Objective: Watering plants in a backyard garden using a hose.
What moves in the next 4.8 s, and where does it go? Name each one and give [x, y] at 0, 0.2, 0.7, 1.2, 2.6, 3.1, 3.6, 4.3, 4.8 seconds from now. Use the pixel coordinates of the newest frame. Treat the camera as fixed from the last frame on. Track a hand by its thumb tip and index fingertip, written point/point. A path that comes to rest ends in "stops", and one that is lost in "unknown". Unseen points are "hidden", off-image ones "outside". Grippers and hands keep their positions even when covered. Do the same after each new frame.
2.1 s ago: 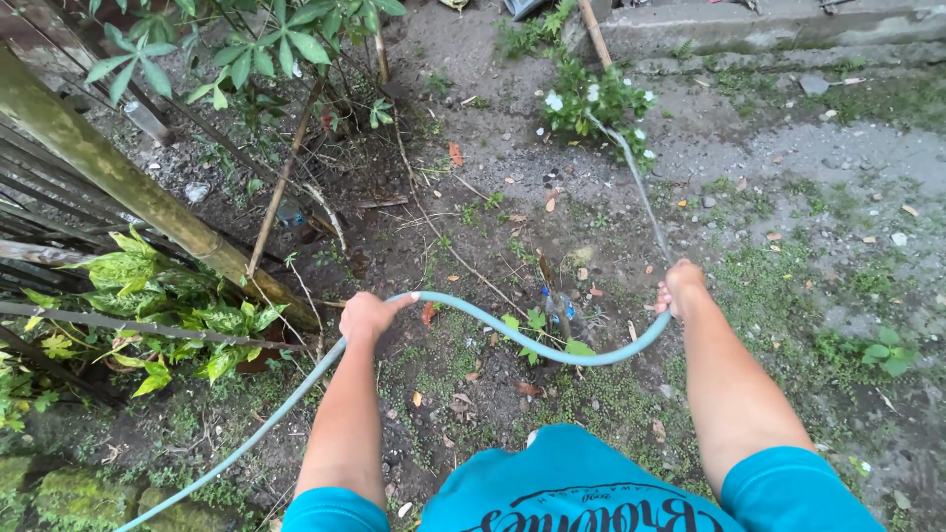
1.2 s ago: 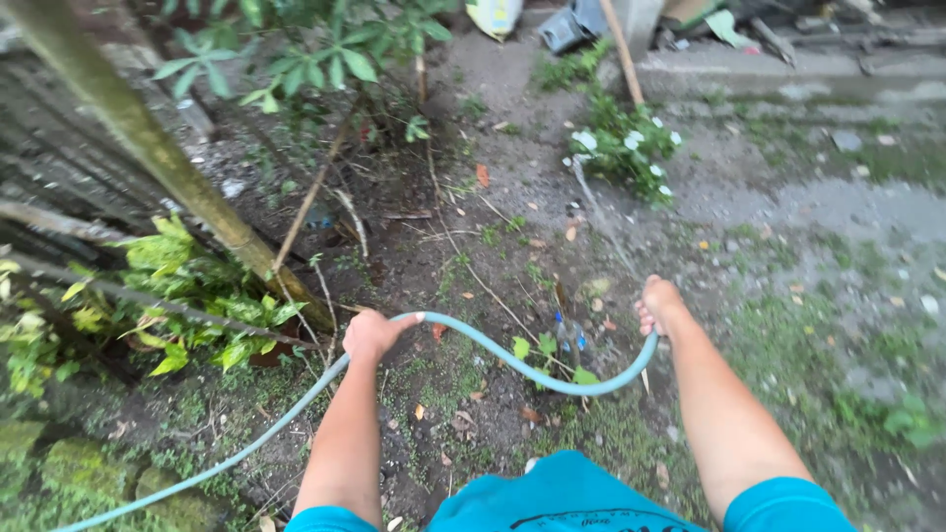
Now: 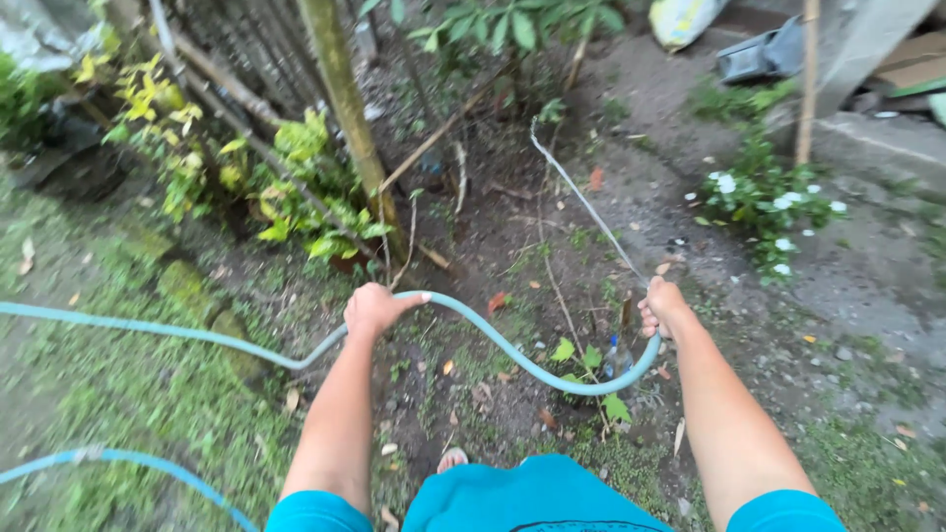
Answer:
light blue garden hose: [480, 322] [452, 346] [380, 395] [311, 423] [161, 223] [159, 188] [148, 176] [109, 135] [105, 108]
left hand: [427, 300]/[387, 314] [393, 325]/[353, 346] [294, 388]/[255, 421] [199, 435]/[158, 476] outside outside outside outside outside
right hand: [653, 281]/[643, 302] [625, 297]/[617, 318] [564, 321]/[555, 342] [521, 347]/[510, 360] [371, 296]/[362, 297] [362, 305]/[349, 304] [339, 291]/[324, 288] [288, 225]/[273, 223] [282, 222]/[269, 219]

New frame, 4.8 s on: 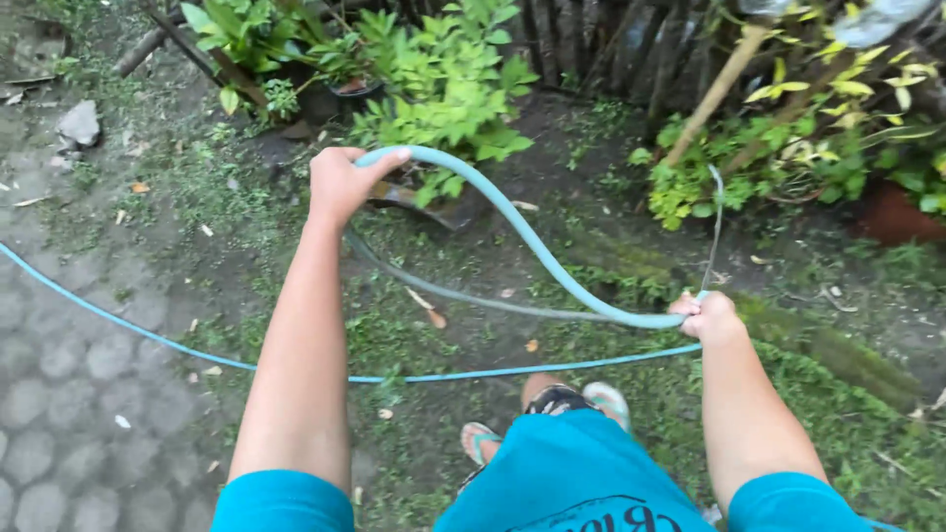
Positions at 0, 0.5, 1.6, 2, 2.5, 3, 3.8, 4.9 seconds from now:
light blue garden hose: [498, 199] [431, 191] [298, 129] [285, 107] [234, 76] outside outside outside
left hand: [404, 158]/[379, 172] [321, 148]/[286, 172] [189, 64]/[171, 90] [175, 45]/[166, 71] [142, 7]/[130, 27] outside outside outside
right hand: [694, 292]/[689, 294] [630, 293]/[621, 289] [490, 252]/[474, 244] [469, 224]/[450, 218] [398, 167]/[385, 161] [378, 99]/[363, 96] outside outside

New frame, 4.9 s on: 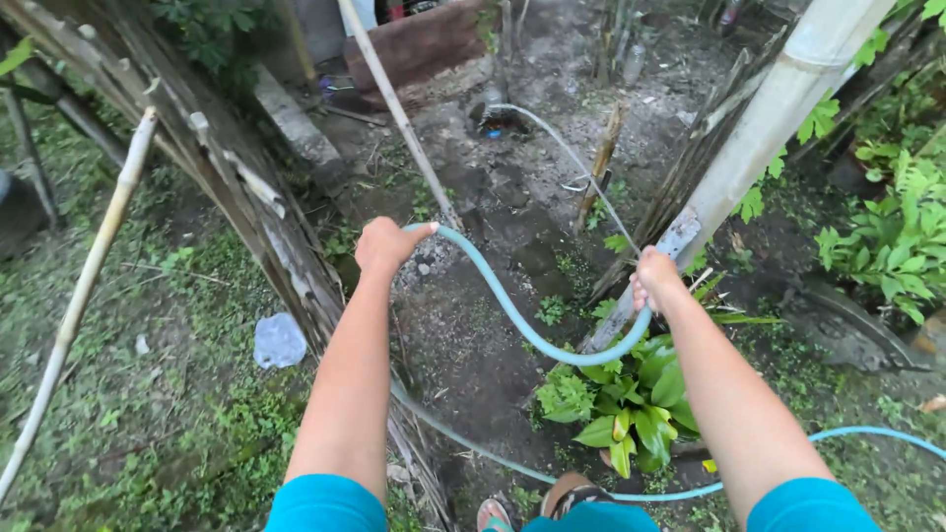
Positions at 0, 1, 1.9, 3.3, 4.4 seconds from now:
light blue garden hose: [486, 273] [486, 265] [474, 262] [466, 270] [435, 270]
left hand: [436, 231]/[394, 245] [436, 224]/[399, 239] [429, 228]/[397, 245] [414, 237]/[384, 261] [384, 232]/[353, 253]
right hand: [641, 260]/[637, 275] [644, 235]/[634, 256] [626, 239]/[615, 258] [637, 250]/[624, 271] [601, 254]/[590, 273]

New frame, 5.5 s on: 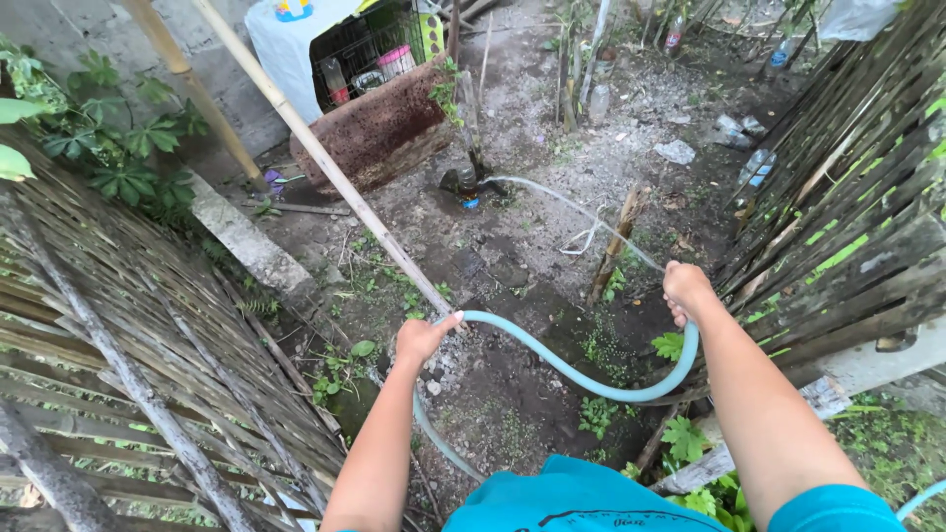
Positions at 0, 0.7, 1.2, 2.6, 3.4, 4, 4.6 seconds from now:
light blue garden hose: [522, 335] [518, 337] [537, 338] [530, 337] [534, 340] [536, 321] [537, 306]
right hand: [669, 271]/[669, 292] [663, 273]/[660, 301] [664, 254]/[663, 282] [665, 258]/[666, 284] [667, 264]/[669, 287] [713, 249]/[704, 266] [714, 233]/[705, 249]

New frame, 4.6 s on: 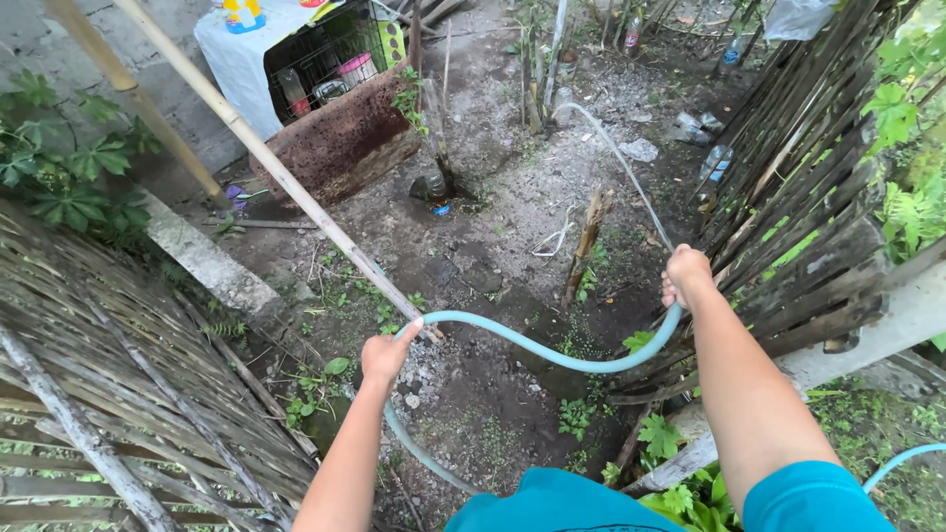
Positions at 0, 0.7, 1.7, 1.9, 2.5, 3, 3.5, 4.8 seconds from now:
light blue garden hose: [501, 330] [513, 304] [522, 274] [500, 274] [463, 239] [468, 244] [464, 243] [451, 231]
left hand: [419, 325]/[399, 360] [435, 288]/[416, 319] [455, 257]/[434, 288] [436, 265]/[416, 298] [393, 211]/[371, 240] [402, 210]/[382, 237] [405, 215]/[383, 241] [390, 202]/[368, 228]
right hand: [678, 253]/[669, 270] [686, 241]/[676, 257] [679, 215]/[673, 229] [654, 213]/[648, 228] [630, 209]/[619, 226] [619, 214]/[612, 232] [605, 205]/[596, 224] [613, 208]/[603, 222]

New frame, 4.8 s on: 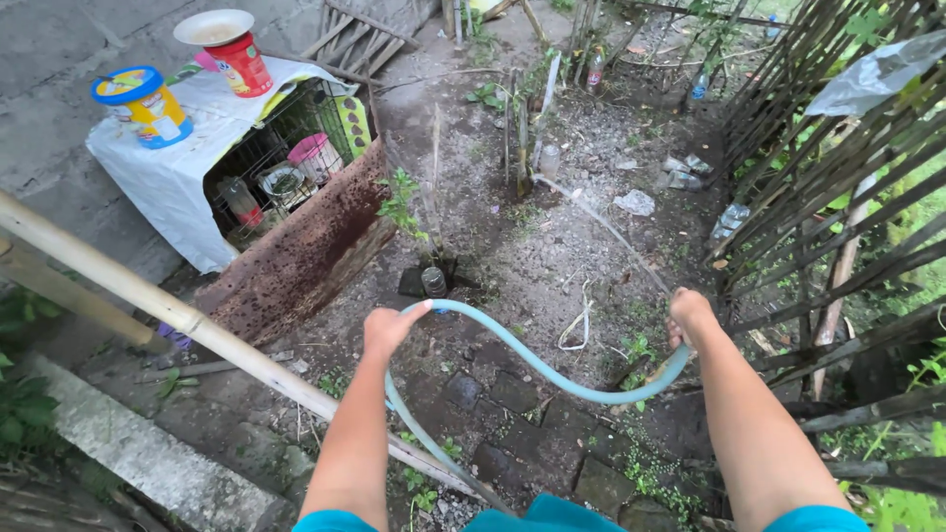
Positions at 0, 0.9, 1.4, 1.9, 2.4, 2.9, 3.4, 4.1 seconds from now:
light blue garden hose: [501, 332] [524, 341] [527, 348] [555, 340] [588, 320] [579, 320] [564, 326] [529, 296]
left hand: [428, 307]/[401, 336] [453, 310]/[424, 336] [455, 316]/[426, 340] [481, 314]/[452, 340] [521, 299]/[491, 325] [516, 307]/[489, 335] [500, 315]/[477, 340] [465, 293]/[449, 323]
right hand: [677, 293]/[670, 310] [679, 283]/[677, 310] [676, 289]/[676, 314] [700, 276]/[700, 301] [734, 257]/[735, 278] [721, 256]/[721, 268] [698, 260]/[700, 273] [659, 219]/[658, 233]

